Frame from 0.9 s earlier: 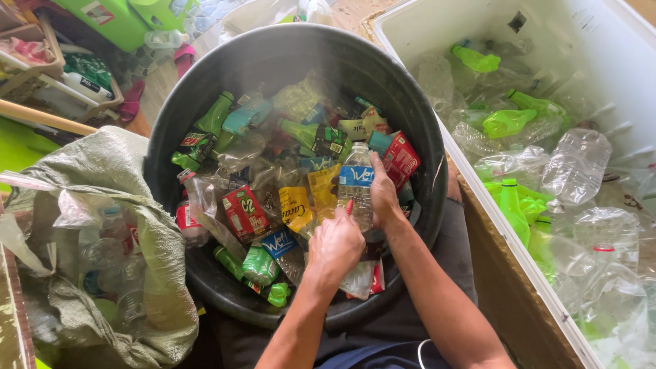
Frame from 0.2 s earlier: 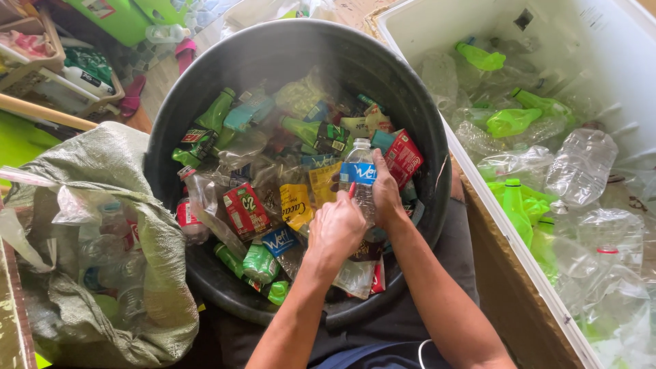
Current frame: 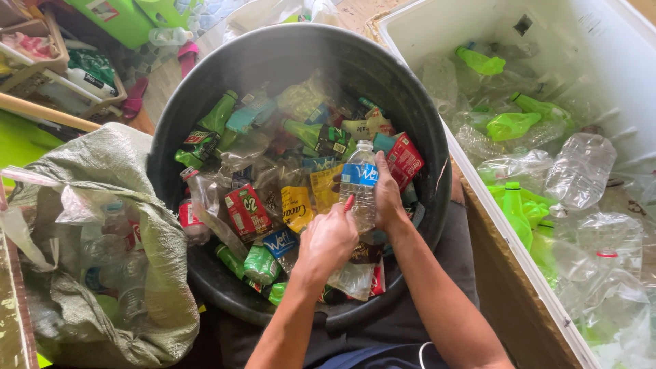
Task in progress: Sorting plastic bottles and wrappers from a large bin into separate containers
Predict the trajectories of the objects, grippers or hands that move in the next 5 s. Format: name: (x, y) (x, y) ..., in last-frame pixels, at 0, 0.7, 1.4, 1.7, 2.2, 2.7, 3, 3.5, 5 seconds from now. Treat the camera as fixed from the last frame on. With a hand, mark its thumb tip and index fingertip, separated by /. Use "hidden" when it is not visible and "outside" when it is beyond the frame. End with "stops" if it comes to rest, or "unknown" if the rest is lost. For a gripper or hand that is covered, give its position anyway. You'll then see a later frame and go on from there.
clear plastic water bottle: (359, 186) (330, 200) (311, 206) (319, 203) (318, 199) (329, 191) (329, 195) (323, 204) (337, 201)
red utility knife: (348, 205) (302, 196) (279, 212) (291, 213) (285, 205) (295, 198) (300, 192) (299, 189) (313, 184)
blue bottle label: (360, 174) (326, 191) (304, 198) (307, 196) (308, 190) (320, 185) (315, 189) (313, 191) hidden
left hand: (345, 211)/(345, 220) (320, 196)/(311, 195) (307, 205)/(300, 202) (320, 213)/(312, 214) (310, 204)/(297, 191) (314, 199)/(319, 197) (333, 191)/(324, 189) (324, 195)/(322, 194) (336, 189)/(336, 193)
right hand: (383, 154)/(359, 163) (326, 190)/(333, 174) (323, 194)/(321, 184) (314, 197)/(314, 194) (319, 199)/(316, 199) (335, 177)/(325, 183) (330, 182)/(326, 186) (325, 193)/(311, 178) (342, 175)/(332, 176)

